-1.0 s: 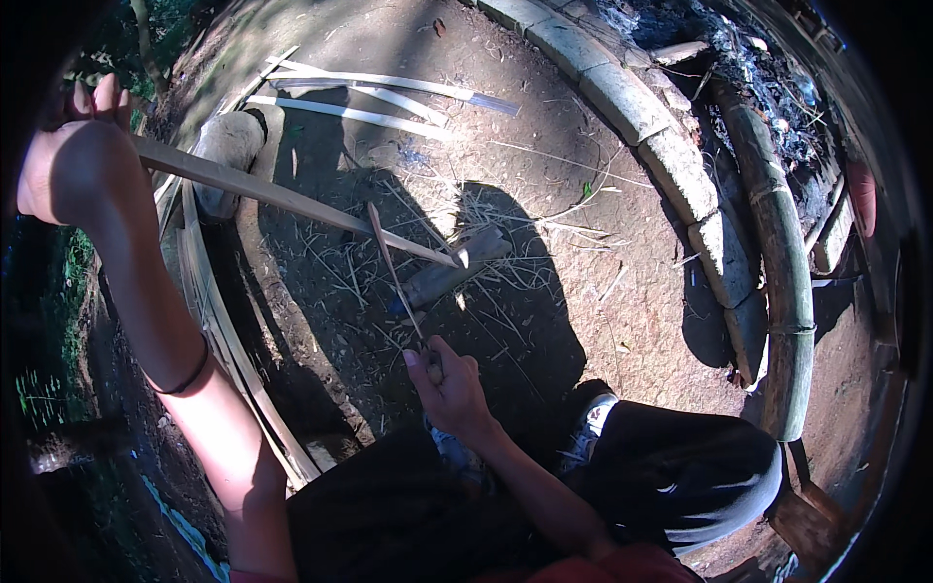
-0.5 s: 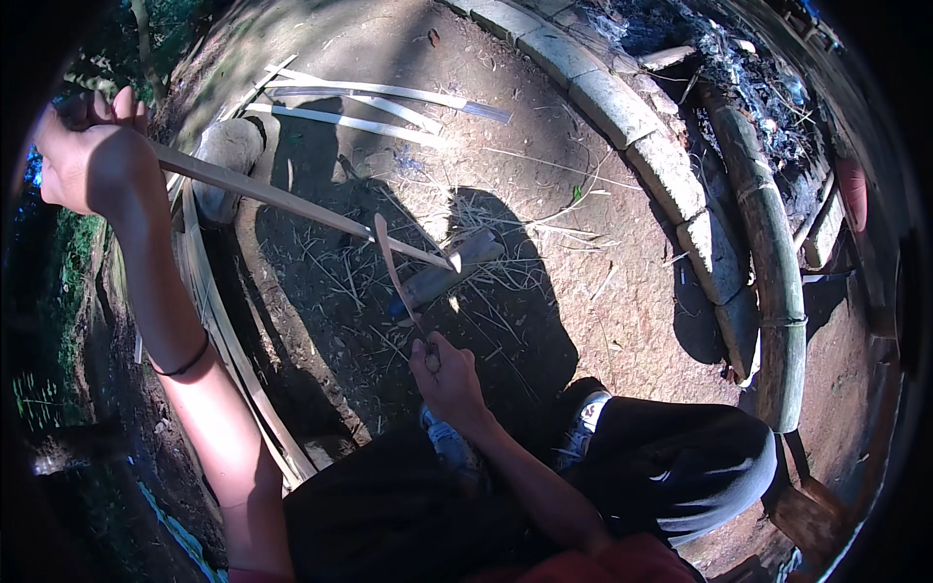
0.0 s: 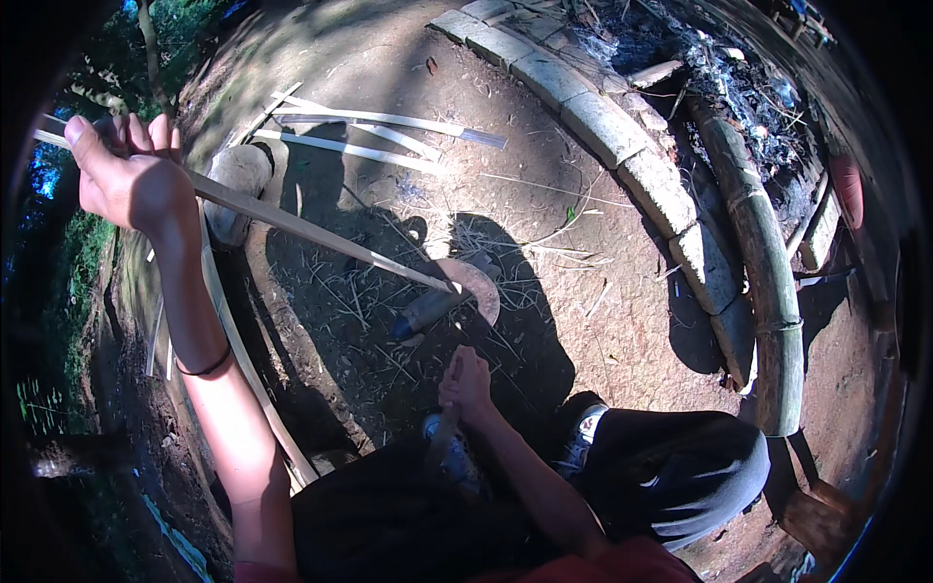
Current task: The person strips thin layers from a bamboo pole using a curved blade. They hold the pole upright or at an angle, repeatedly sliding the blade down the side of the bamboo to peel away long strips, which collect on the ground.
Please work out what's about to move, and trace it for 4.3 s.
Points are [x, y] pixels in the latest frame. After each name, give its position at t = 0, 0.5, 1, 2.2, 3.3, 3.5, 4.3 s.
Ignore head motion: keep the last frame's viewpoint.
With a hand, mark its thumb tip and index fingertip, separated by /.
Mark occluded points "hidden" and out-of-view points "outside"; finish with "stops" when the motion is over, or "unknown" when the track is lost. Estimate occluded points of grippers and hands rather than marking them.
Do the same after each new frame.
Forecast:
long flat bamboo slat: [274, 217] [282, 233] [259, 221] [287, 229] [272, 236] [262, 232] [279, 246]
curved sickle with wooden handle: [468, 328] [393, 338] [464, 321] [428, 339] [446, 341] [438, 331] [455, 351]
left hand: [74, 128]/[122, 130] [67, 147]/[113, 137] [70, 142]/[115, 140] [74, 145]/[120, 136] [76, 167]/[106, 154] [81, 166]/[104, 152] [103, 181]/[97, 169]
right hand: [454, 348]/[454, 372] [420, 368]/[431, 382] [450, 346]/[452, 368] [434, 369]/[440, 386] [433, 374]/[442, 390] [432, 362]/[441, 383] [443, 387]/[453, 398]

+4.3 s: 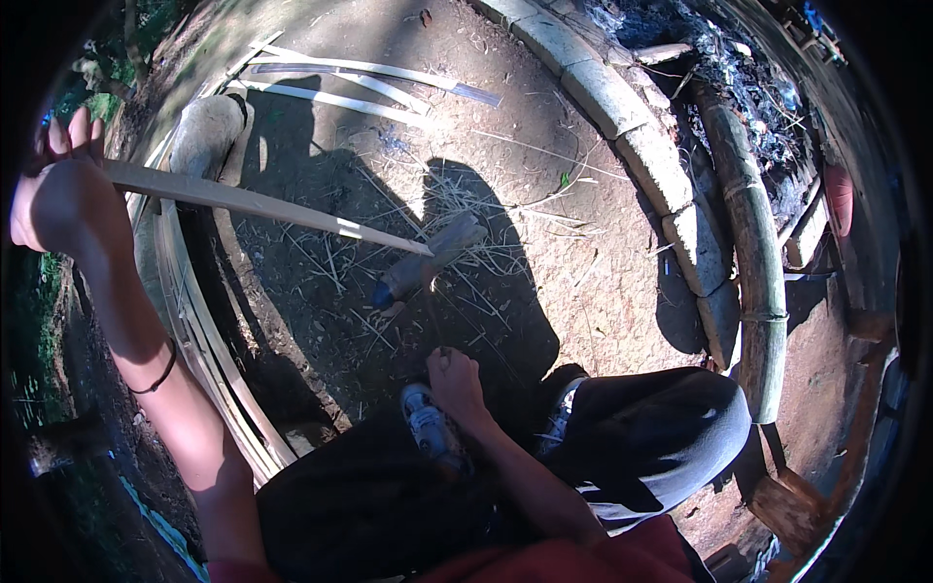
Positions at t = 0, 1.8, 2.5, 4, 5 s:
long flat bamboo slat: [241, 201] [237, 194] [234, 184] [173, 204] [217, 165]
curved sickle with wooden handle: [436, 318] [434, 279] [417, 289] [410, 287] [450, 286]
right hand: [424, 358]/[434, 370] [433, 302]/[426, 333] [415, 316]/[411, 340] [414, 317]/[417, 339] [453, 303]/[438, 342]

